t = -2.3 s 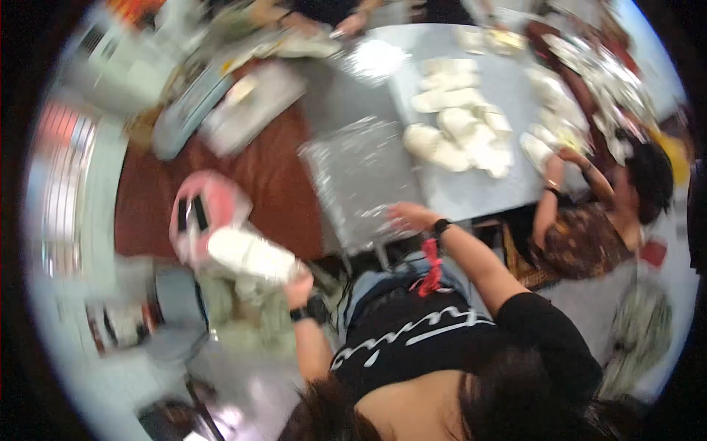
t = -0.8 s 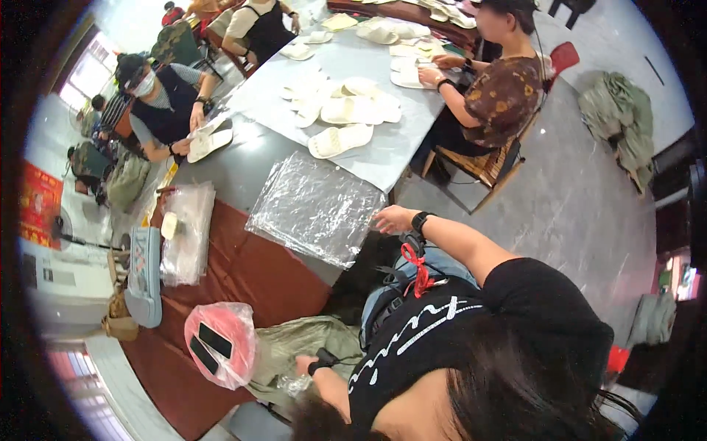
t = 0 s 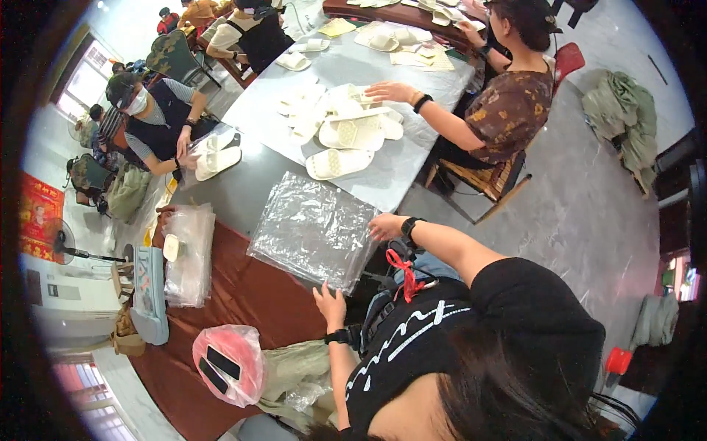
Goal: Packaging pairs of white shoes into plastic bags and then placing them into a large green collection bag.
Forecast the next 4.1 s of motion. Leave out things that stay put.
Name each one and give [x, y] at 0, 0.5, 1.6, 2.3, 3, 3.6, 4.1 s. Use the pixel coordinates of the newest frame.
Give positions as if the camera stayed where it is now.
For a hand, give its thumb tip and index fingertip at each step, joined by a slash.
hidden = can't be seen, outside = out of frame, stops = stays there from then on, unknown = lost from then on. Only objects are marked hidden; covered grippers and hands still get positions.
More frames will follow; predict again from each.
pair of white slippers: hidden hidden [348, 124] [335, 131] [319, 120] [306, 123] [307, 130]
left hand: [338, 291]/[323, 281] [322, 251]/[304, 244] [357, 274]/[352, 250] [366, 281]/[355, 256] unknown
right hand: [368, 228]/[366, 231] [371, 194]/[368, 197] [352, 132]/[358, 134] [337, 118]/[332, 114] [325, 139]/[324, 129] [317, 136]/[319, 113] [318, 132]/[315, 128]

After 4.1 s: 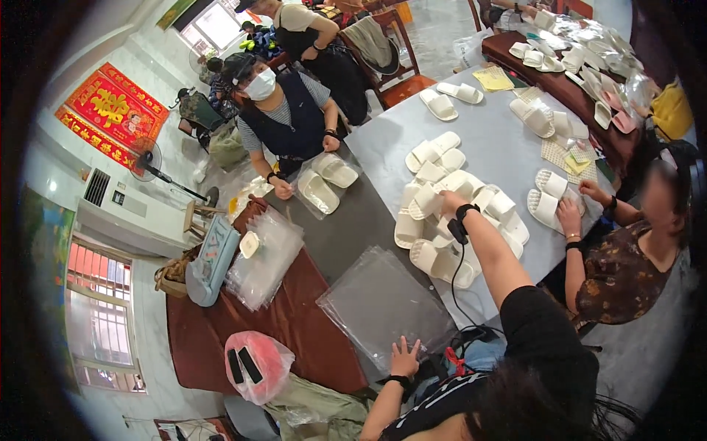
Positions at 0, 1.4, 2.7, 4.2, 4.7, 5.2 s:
pair of white slippers: [433, 198] [431, 343] [406, 308] [382, 313] [329, 363] [325, 413]
clear plastic bag: [384, 309] [358, 311] [373, 309] [373, 317] [320, 374] [320, 422]
left hand: [414, 361]/[419, 340] [392, 330]/[388, 315] [419, 343]/[418, 324] [357, 350]/[358, 351] [291, 400]/[295, 389] [334, 410]/[335, 405]
right hand: [443, 208]/[442, 198] [448, 325]/[441, 330] [424, 304]/[413, 308] [419, 281]/[424, 280] [346, 312]/[352, 307] [370, 401]/[335, 382]

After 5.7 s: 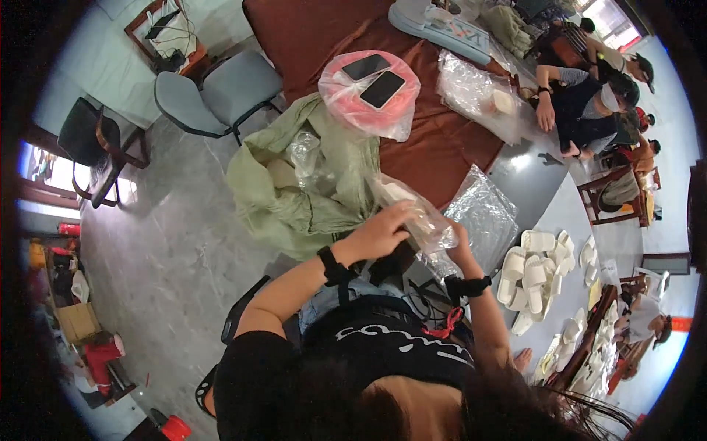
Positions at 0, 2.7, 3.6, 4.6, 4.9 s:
pair of white slippers: hidden [529, 279] [512, 266] [534, 272] [532, 270]
left hand: [407, 233]/[413, 216] [425, 250]/[438, 219] [450, 260]/[466, 241] [435, 261]/[452, 233] [438, 259]/[450, 229]
right hand: [437, 235]/[438, 220] [528, 280]/[532, 279] [518, 260]/[513, 261] [535, 282]/[536, 282] [530, 271]/[534, 267]

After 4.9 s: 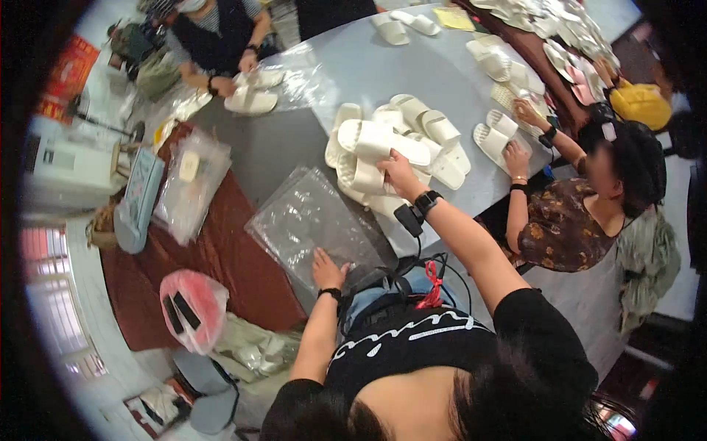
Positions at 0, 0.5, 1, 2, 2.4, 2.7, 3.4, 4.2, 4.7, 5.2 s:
pair of white slippers: [378, 158] [365, 214] [355, 219] [345, 221] [370, 250] [366, 261] [370, 244] [369, 219] [362, 220] [341, 210]
clear plastic bag: [313, 229] [313, 229] [313, 229] [290, 220] [299, 203] [281, 221] [291, 230] [286, 239] [272, 245] [272, 235]
left hand: [347, 265]/[317, 249] [343, 284]/[341, 267] [338, 285]/[329, 267] [319, 269]/[313, 251] [329, 261]/[320, 239] [323, 266]/[315, 247] [328, 269]/[325, 247] [326, 263]/[319, 243] [324, 265]/[309, 245] [319, 268]/[307, 243]
right hand: [377, 164]/[375, 151] [362, 230]/[367, 205] [345, 232]/[346, 223] [357, 211]/[356, 216] [371, 238]/[373, 239] [366, 249]/[371, 252] [365, 232]/[370, 236] [374, 214]/[368, 209] [355, 215]/[353, 212] [346, 202]/[343, 203]

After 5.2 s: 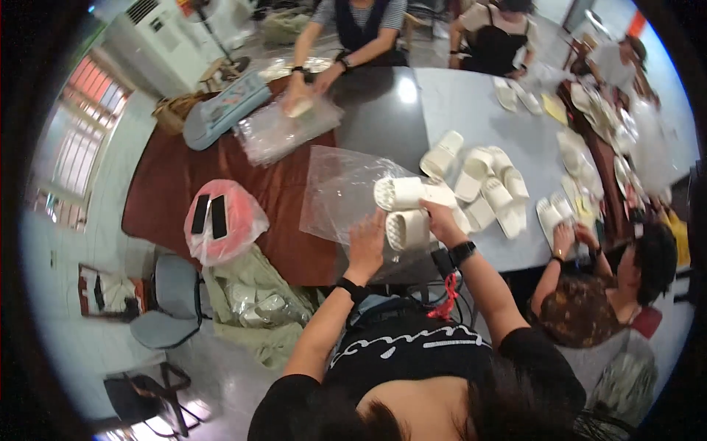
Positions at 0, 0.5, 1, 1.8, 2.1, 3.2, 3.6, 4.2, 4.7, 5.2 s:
pair of white slippers: [413, 209] [414, 201] [402, 200] [369, 220] [368, 226] [249, 317] [244, 301] stops
clear plastic bag: [348, 196] [361, 181] [382, 185] [361, 222] [365, 232] [252, 316] [244, 302] stops
large green sack: [254, 309] [254, 309] [254, 309] [254, 309] [254, 309] [253, 308] [240, 310] [251, 305] stops
thick stack of clear plastic bags: hidden [581, 179] [581, 179] [581, 179] [581, 179] [581, 179] [581, 179] [581, 179] [390, 232] [392, 228]
left hand: [378, 242]/[383, 214] [384, 239]/[395, 215] [376, 242]/[367, 224] [384, 238]/[386, 228] [390, 249]/[390, 236] [252, 353]/[255, 353] [235, 358]/[234, 354] [312, 277]/[312, 266] [369, 263]/[353, 245] [363, 251]/[339, 256]
right hand: [425, 202]/[421, 203] [426, 202]/[418, 204] [416, 204]/[404, 199] [400, 248]/[401, 208] [414, 232]/[400, 215] [248, 311]/[241, 307] [291, 317]/[286, 315] [371, 269]/[368, 262] [415, 233]/[426, 206] [438, 201]/[452, 184]

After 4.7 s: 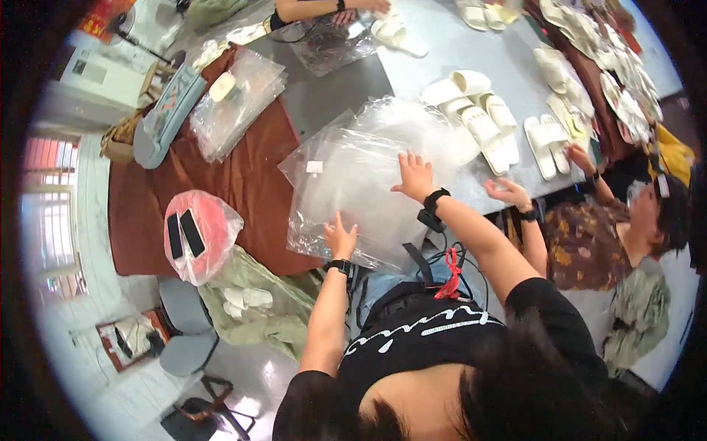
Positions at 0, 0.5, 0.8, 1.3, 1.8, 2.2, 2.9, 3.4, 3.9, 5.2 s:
thick stack of clear plastic bags: [370, 187] [371, 184] [368, 184] [378, 179] [393, 180] [396, 177] [395, 189] [400, 181] [397, 193] [361, 179]
left hand: [356, 228]/[335, 213] [346, 218]/[324, 229] [343, 211]/[325, 222] [342, 216]/[330, 214] [305, 221]/[304, 216] [290, 206]/[299, 198] [322, 214]/[321, 201] [336, 146]/[345, 154] [359, 158]/[360, 165] [339, 204]/[318, 201]
right hand: [396, 186]/[402, 154] [414, 145]/[425, 123] [408, 123]/[423, 108] [408, 199]/[398, 196] [466, 141]/[449, 129] [430, 122]/[423, 119] [370, 156]/[368, 153] [371, 157]/[364, 136] [456, 207]/[479, 207] [395, 179]/[424, 162]

